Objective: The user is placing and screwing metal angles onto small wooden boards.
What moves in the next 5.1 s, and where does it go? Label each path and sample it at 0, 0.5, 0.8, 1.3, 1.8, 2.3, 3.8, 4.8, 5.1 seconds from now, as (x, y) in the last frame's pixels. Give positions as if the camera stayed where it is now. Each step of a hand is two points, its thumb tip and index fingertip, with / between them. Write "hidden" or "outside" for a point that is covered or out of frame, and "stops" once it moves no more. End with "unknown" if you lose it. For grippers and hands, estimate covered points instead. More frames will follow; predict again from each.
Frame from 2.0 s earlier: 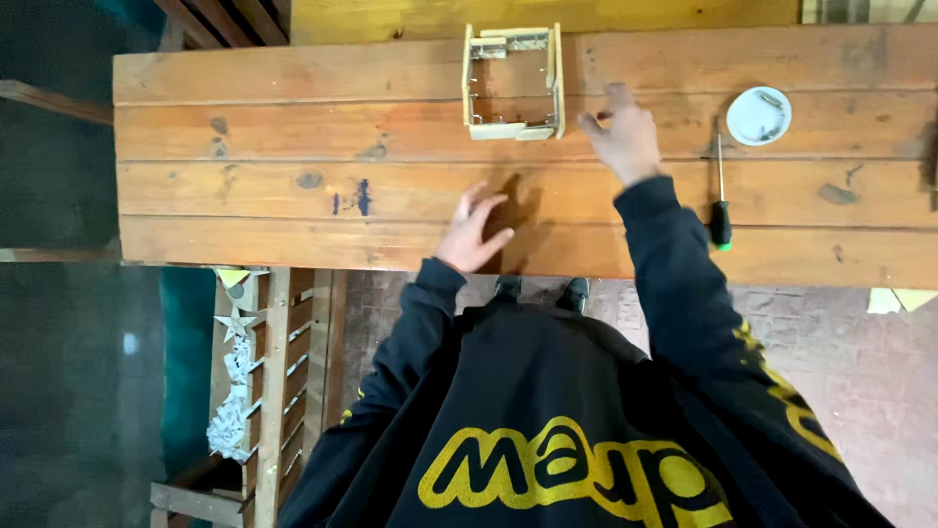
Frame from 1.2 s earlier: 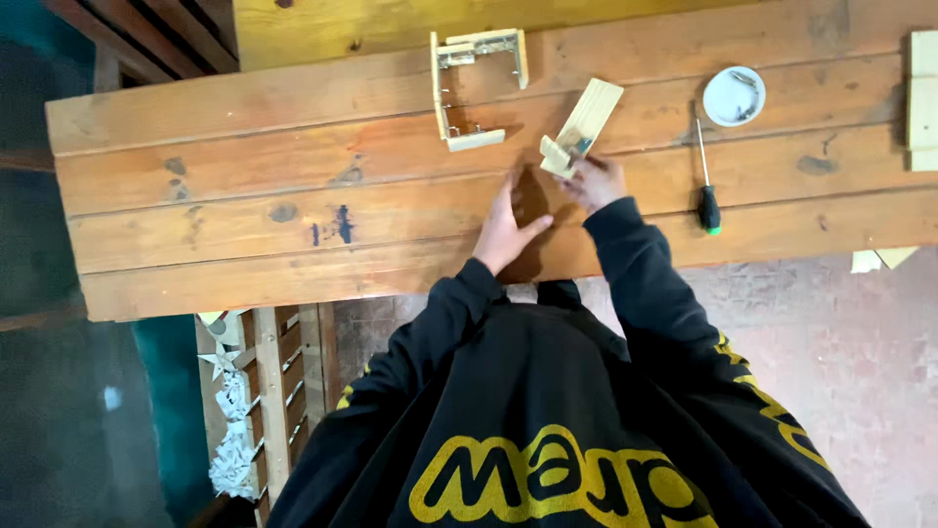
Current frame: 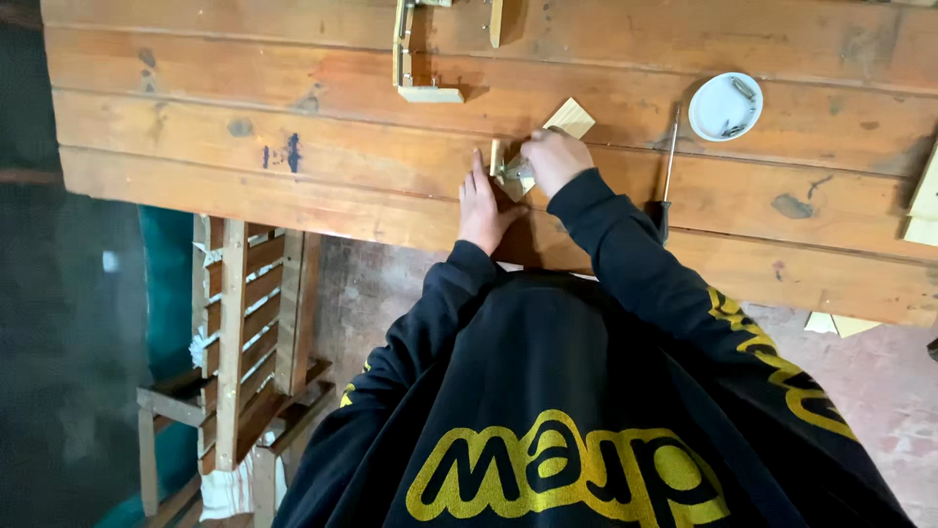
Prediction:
small wooden block with metal angle: (500, 158) (499, 134) (498, 122) (500, 121) (487, 130) (499, 125) (502, 126) (498, 116) (499, 117)
screwdriver with black and green handle: (665, 194) (665, 194) (665, 194) (665, 194) (665, 194) (665, 194) (665, 194) (586, 185) (575, 178)
left hand: (527, 213)/(474, 150) (504, 179)/(479, 122) (498, 165)/(484, 120) (498, 166)/(482, 106) (494, 154)/(478, 106) (492, 146)/(481, 109) (513, 169)/(518, 150) (526, 152)/(532, 141) (524, 149)/(531, 142)
right hand: (527, 159)/(527, 161) (583, 156)/(587, 148) (578, 171)/(584, 166) (515, 159)/(521, 140) (568, 162)/(569, 158) (595, 157)/(606, 155) (526, 153)/(535, 153) (595, 203)/(598, 187) (588, 182)/(583, 183)

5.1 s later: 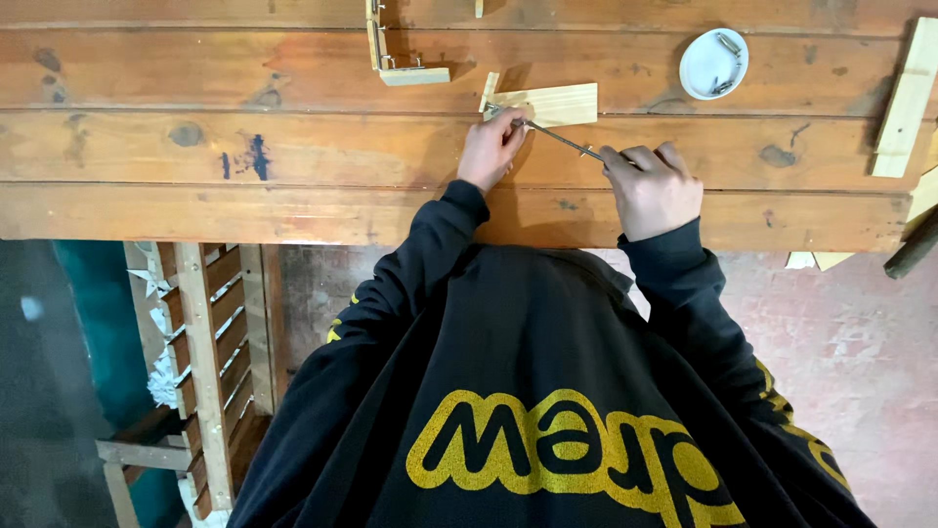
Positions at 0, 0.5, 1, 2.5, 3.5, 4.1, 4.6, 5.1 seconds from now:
screwdriver with black and green handle: (594, 154) (570, 138) (571, 141) (552, 134) (555, 130) (555, 129) (557, 128) (642, 157)
right hand: (611, 157)/(606, 159) (597, 132)/(586, 142) (602, 137)/(593, 144) (558, 135)/(593, 136) (582, 150)/(566, 123) (565, 124)/(562, 112) (586, 145)/(573, 125) (662, 175)/(678, 174)

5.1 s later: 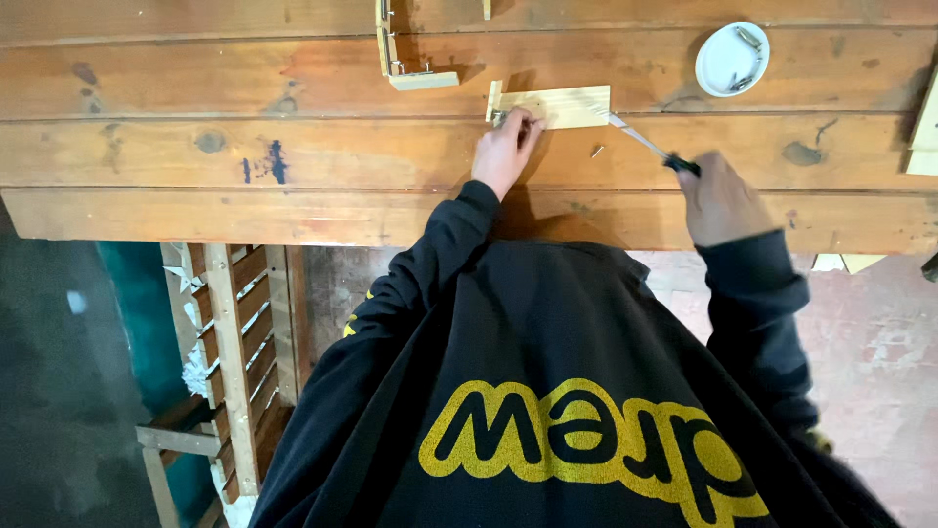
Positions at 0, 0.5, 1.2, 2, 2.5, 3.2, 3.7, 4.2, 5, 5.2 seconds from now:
small metal screw: (596, 151) (596, 151) (601, 148) (607, 145) (650, 167) hidden hidden hidden hidden hidden
small metal screw: hidden hidden hidden (930, 77) (930, 77) (930, 77) (897, 50) hidden hidden hidden
left hand: (542, 125)/(530, 123) (593, 146)/(591, 148) (621, 159)/(621, 137) (603, 147)/(602, 140) (632, 167)/(646, 159) (644, 187)/(647, 178) (609, 185)/(611, 184) (598, 179)/(604, 172) (499, 103)/(490, 96) (472, 112)/(473, 107)
right hand: (684, 174)/(701, 172) (632, 179)/(659, 159) (751, 146)/(747, 153) (801, 120)/(799, 114) (650, 177)/(663, 156) (816, 100)/(815, 103) (830, 52)/(832, 48) (746, 56)/(752, 51) (525, 135)/(524, 113) (519, 134)/(518, 111)

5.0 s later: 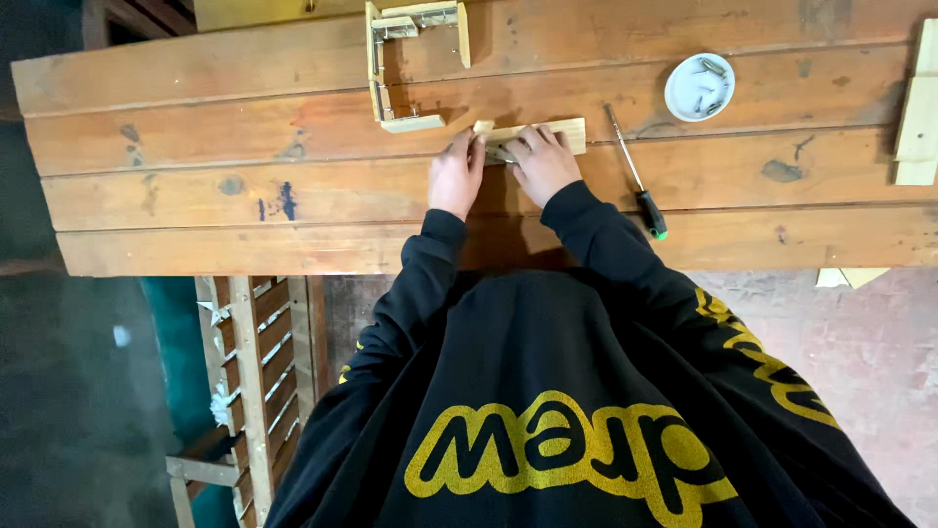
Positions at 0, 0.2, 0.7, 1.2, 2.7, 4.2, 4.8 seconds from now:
flat pine board: (531, 139) (525, 138) (537, 144) (769, 161) (793, 116) stops
small wooden block with metal angle: (481, 138) (466, 148) (442, 189) (473, 181) (499, 165) (510, 170) (514, 173)
screwdriver with black and green handle: (640, 186) (640, 186) (640, 186) (640, 186) (635, 188) (569, 159) (528, 147)
left hand: (481, 139)/(474, 133) (458, 148)/(460, 144) (426, 192)/(431, 190) (462, 186)/(464, 183) (500, 177)/(482, 160) (512, 159)/(514, 154) (515, 158)/(520, 155)
right hand: (511, 166)/(509, 147) (504, 166)/(501, 146) (546, 162)/(541, 125) (774, 180)/(784, 135) (624, 213)/(654, 200) (573, 164)/(579, 155) (506, 114)/(556, 98)

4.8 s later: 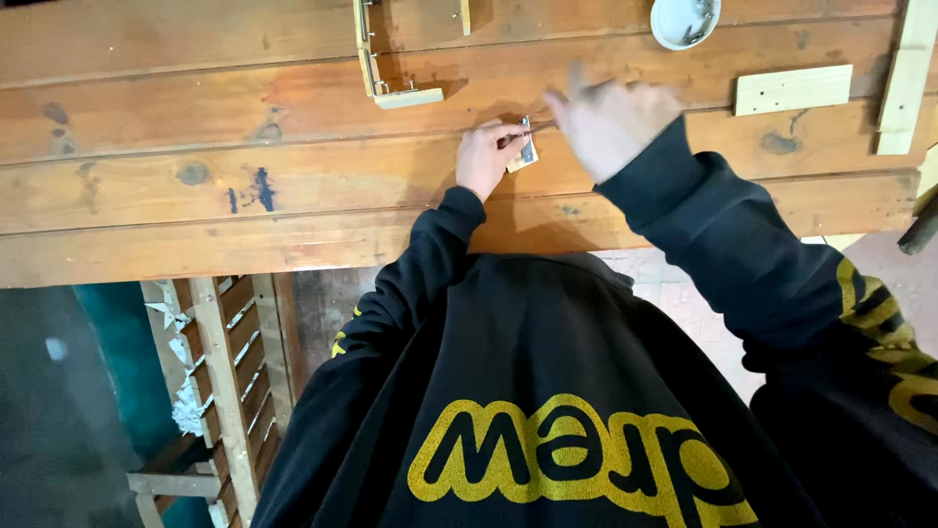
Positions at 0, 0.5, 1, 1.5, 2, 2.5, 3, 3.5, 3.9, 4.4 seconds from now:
small wooden block with metal angle: (522, 151) (521, 151) (520, 152) (519, 153) (521, 153) (524, 148) (533, 145) (532, 151) (541, 143) (562, 135)
screwdriver with black and green handle: (564, 125) (563, 129) (561, 130) (562, 128) (561, 129) (659, 146) (636, 148) (643, 140) stops
left hand: (525, 136)/(528, 132) (526, 137)/(527, 132) (527, 138)/(527, 131) (524, 136)/(528, 133) (527, 137)/(526, 131) (531, 137)/(526, 128) (539, 131)/(526, 134) (529, 142)/(524, 138) (545, 169)/(543, 162) (550, 138)/(566, 107)
right hand: (541, 89)/(598, 71) (531, 114)/(580, 70) (555, 129)/(536, 109) (531, 118)/(546, 94) (560, 150)/(548, 115) (667, 166)/(686, 157) (624, 173)/(651, 161) (538, 128)/(538, 125) (570, 157)/(570, 153) (674, 31)/(687, 15)

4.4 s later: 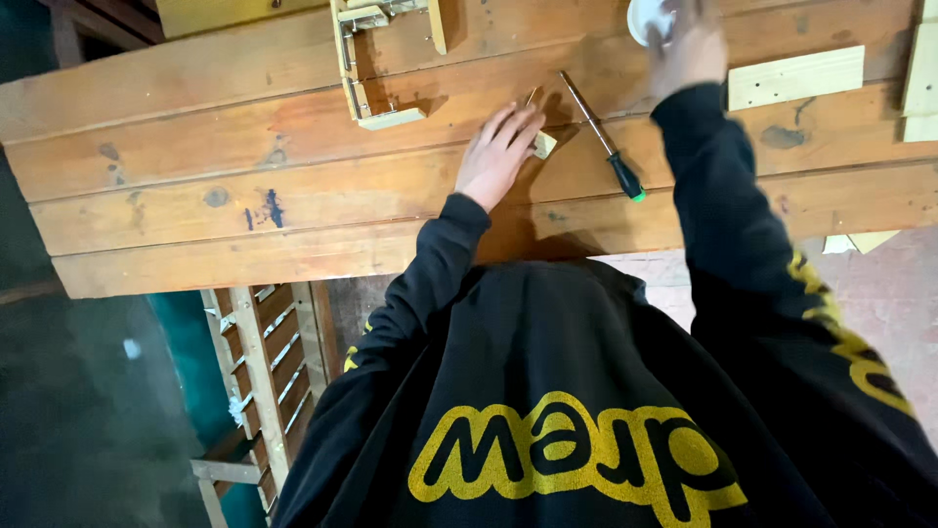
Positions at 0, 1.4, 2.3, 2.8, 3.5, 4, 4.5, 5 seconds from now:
small wooden block with metal angle: (539, 142) (529, 166) stops
screwdriver with black and green handle: (610, 148) (606, 165) (556, 155) (554, 155) (552, 162) (548, 166) (550, 166) (657, 153)
left hand: (529, 146)/(539, 115) (533, 167)/(534, 154) (538, 157)/(542, 152) stops
right hand: (654, 27)/(666, 9) (612, 172)/(615, 160) (537, 130)/(584, 160) (524, 131)/(572, 77) (555, 168)/(541, 141) (553, 142)/(522, 138) (556, 177)/(537, 153) (668, 165)/(686, 159)

